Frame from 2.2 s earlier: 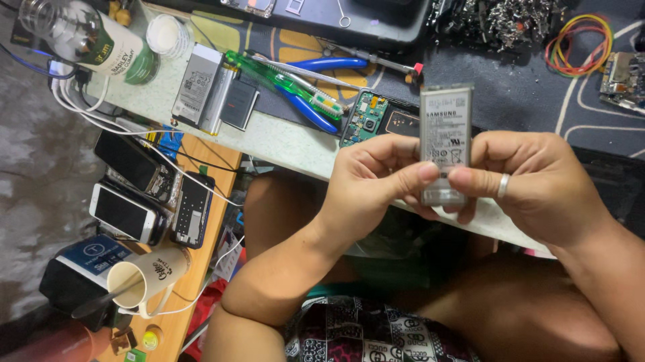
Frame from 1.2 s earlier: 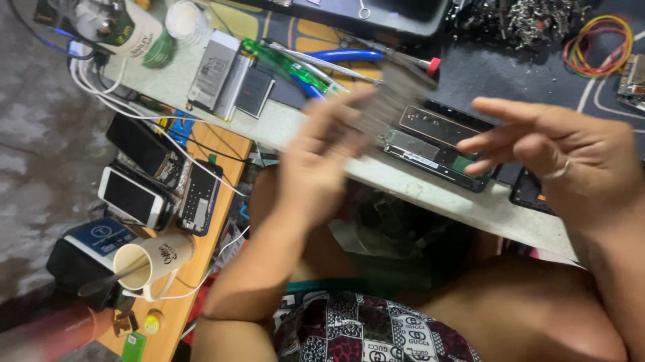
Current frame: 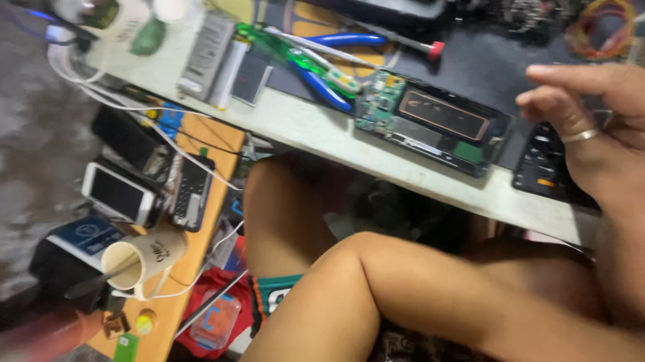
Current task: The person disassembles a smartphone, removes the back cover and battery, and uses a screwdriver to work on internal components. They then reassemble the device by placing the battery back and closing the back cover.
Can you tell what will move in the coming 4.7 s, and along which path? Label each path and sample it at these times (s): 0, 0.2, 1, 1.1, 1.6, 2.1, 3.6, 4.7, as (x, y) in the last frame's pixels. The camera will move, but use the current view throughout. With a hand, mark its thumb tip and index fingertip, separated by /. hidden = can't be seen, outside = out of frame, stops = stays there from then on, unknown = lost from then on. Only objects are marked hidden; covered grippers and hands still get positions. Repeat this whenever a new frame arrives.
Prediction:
opened smartphone with exposed circuit board: (431, 123) (431, 123) (449, 111) (443, 115) (506, 44) (475, 120) (454, 115) (444, 108)
left hand: (549, 214)/(588, 186) (564, 219)/(600, 199) (384, 102)/(368, 108) (375, 97)/(358, 106) (423, 143)/(406, 121) (390, 115)/(410, 93) (378, 112)/(383, 91) (347, 87)/(346, 62)
right hand: (547, 92)/(547, 74) (536, 93)/(543, 74) (469, 106)/(479, 92) (470, 107)/(483, 97) (533, 100)/(552, 55) (483, 182)/(528, 78) (482, 177)/(493, 109) (480, 168)/(499, 105)

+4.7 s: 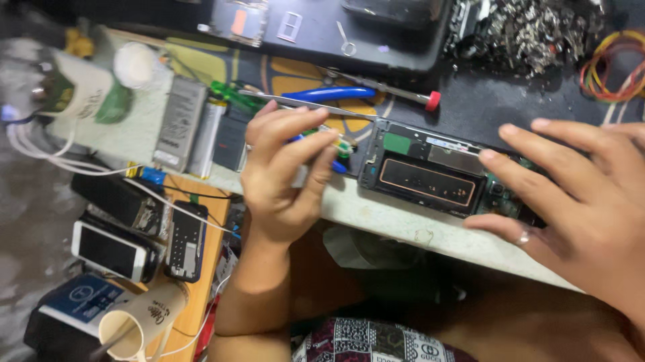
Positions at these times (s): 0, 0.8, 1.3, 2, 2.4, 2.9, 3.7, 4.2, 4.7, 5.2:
opened smartphone with exposed circuit board: (443, 175) (443, 175) (443, 175) (443, 175) (443, 175) (443, 175) (449, 169) (452, 170) (465, 167) (469, 175)
red-capped precision screwdriver: (389, 89) (389, 89) (408, 87) (361, 71) (426, 114) (428, 63) (442, 128) hidden hidden hidden
left hand: (334, 148)/(330, 129) (387, 53)/(390, 46) (385, 85)/(379, 91) (366, 79)/(319, 11) (426, 125)/(411, 70) (408, 75)/outside (439, 133)/(462, 97) (456, 139)/(483, 119) (435, 138)/(462, 130) (451, 157)/(480, 149)
right hand: (483, 216)/(499, 156) (587, 140)/(596, 148) (586, 138)/(603, 144) (533, 149)/(550, 124) (458, 154)/(470, 143) (460, 181)/(472, 153) (464, 218)/(479, 135) (468, 215)/(479, 136) (469, 218)/(484, 132) (481, 211)/(495, 146)

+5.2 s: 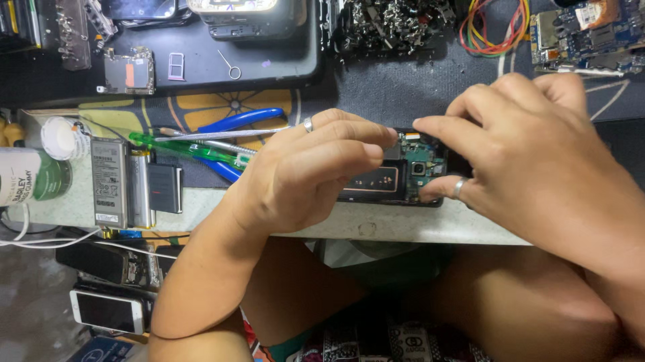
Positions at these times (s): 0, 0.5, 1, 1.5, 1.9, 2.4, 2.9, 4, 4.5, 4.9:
opened smartphone with exposed circuit board: (381, 171) (375, 170) (374, 171) (374, 171) (374, 171) (374, 171) (374, 171) (357, 168) stops
red-capped precision screwdriver: hidden hidden (396, 133) (387, 142) (379, 148) (368, 148) (363, 146) (235, 106) (242, 113) (247, 118)
left hand: (362, 156)/(371, 146) (367, 159)/(381, 145) (374, 140)/(377, 114) (383, 145)/(398, 109) (386, 154)/(392, 113) (372, 150)/(377, 119) (375, 155)/(374, 118) (259, 112)/(188, 71) (284, 124)/(246, 101) (289, 121)/(236, 93)
right hand: (430, 196)/(424, 126) (422, 189)/(421, 129) (415, 134)/(420, 128) (415, 129)/(426, 126) (412, 129)/(422, 124) (416, 131)/(423, 124) (420, 132)/(426, 126) (423, 206)/(386, 135) (425, 205)/(386, 137) (422, 204)/(381, 146)

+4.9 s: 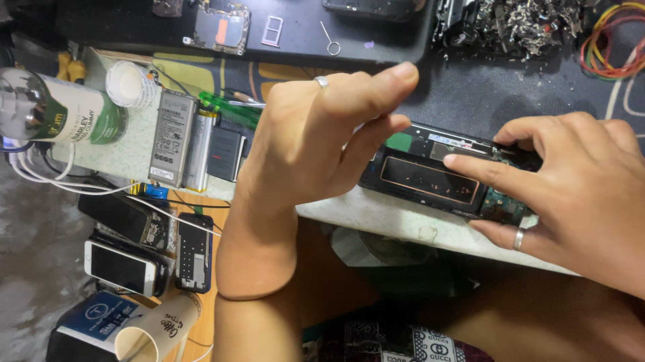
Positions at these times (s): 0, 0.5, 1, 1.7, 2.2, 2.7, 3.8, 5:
opened smartphone with exposed circuit board: (445, 173) (445, 168) (469, 143) (487, 111) (469, 132) (429, 172) (458, 154) (458, 154)
red-capped precision screwdriver: (368, 106) (378, 114) (301, 79) (356, 119) (238, 109) (318, 116) (292, 113) (292, 113)
metal craft knife with ribbed handle: (272, 105) (272, 105) (272, 105) (272, 105) (272, 105) (272, 105) (272, 105) (269, 86)
left hand: (407, 115)/(399, 75) (415, 114)/(394, 63) (336, 76)/(224, 36) (369, 121)/(261, 86) (281, 88)/(255, 57) (298, 119)/(325, 81) outside (228, 103)/(239, 91)
right hand: (482, 222)/(456, 157) (480, 222)/(456, 151) (519, 176)/(499, 141) (552, 128)/(525, 118) (548, 151)/(523, 140) (465, 226)/(456, 203) (364, 248)/(354, 236) (333, 161)/(309, 142)

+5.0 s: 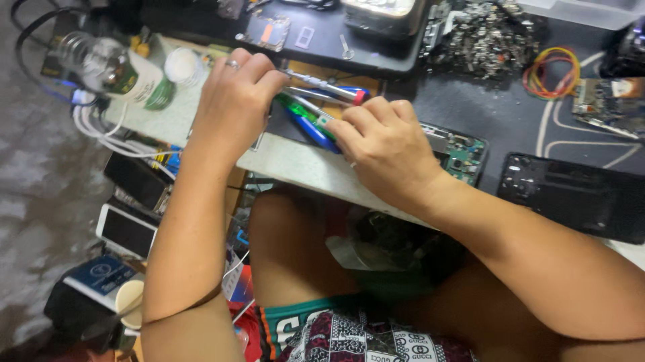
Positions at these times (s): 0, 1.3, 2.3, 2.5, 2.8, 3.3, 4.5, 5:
opened smartphone with exposed circuit board: (439, 151) (439, 151) (411, 150) (412, 143) (437, 105) (446, 105) (459, 106) (460, 110)
metal craft knife with ribbed handle: (300, 93) (267, 66) (260, 108) (252, 100) (265, 110) (342, 87) (374, 84) (379, 103)
left hand: (274, 91)/(284, 82) (283, 75)/(286, 65) (276, 107)/(246, 93) (272, 106)/(246, 87) (280, 108)/(272, 93) (395, 89)/(367, 69) (430, 92)/(409, 77) (436, 101)/(414, 87)
right hand: (346, 142)/(331, 123) (350, 141)/(328, 116) (430, 198)/(430, 159) (440, 179)/(439, 152) (477, 112)/(476, 102) (479, 103)/(469, 94) (498, 89)/(502, 79) (497, 94)/(501, 85)

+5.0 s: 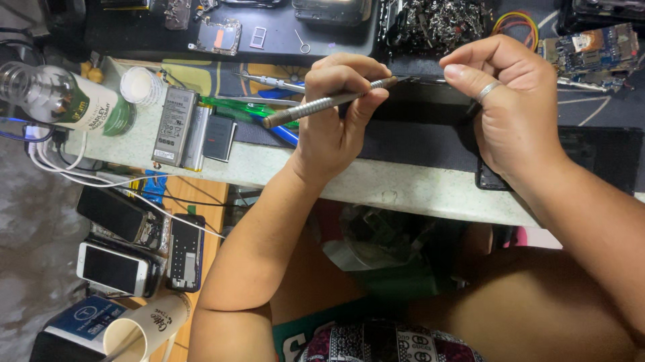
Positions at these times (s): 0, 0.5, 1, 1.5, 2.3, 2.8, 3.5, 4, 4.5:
opened smartphone with exposed circuit board: (418, 96) (414, 101) (412, 112) (408, 115) (407, 119) stops
metal craft knife with ribbed handle: (328, 103) (324, 112) (317, 96) (318, 113) (316, 79) (314, 142) (318, 137) (329, 98) (333, 78)
left hand: (384, 91)/(358, 80) (387, 99)/(363, 92) (383, 101)/(358, 86) (382, 106)/(360, 99) (377, 103)/(359, 84) (386, 123)/(370, 128) (388, 121)/(369, 126) (397, 112)/(376, 100) (397, 101)/(379, 87)
right hand: (449, 73)/(451, 64) (438, 86)/(447, 82) (437, 97)/(443, 95) (435, 100)/(439, 99) (430, 108)/(436, 108) (429, 110)/(436, 111) stops

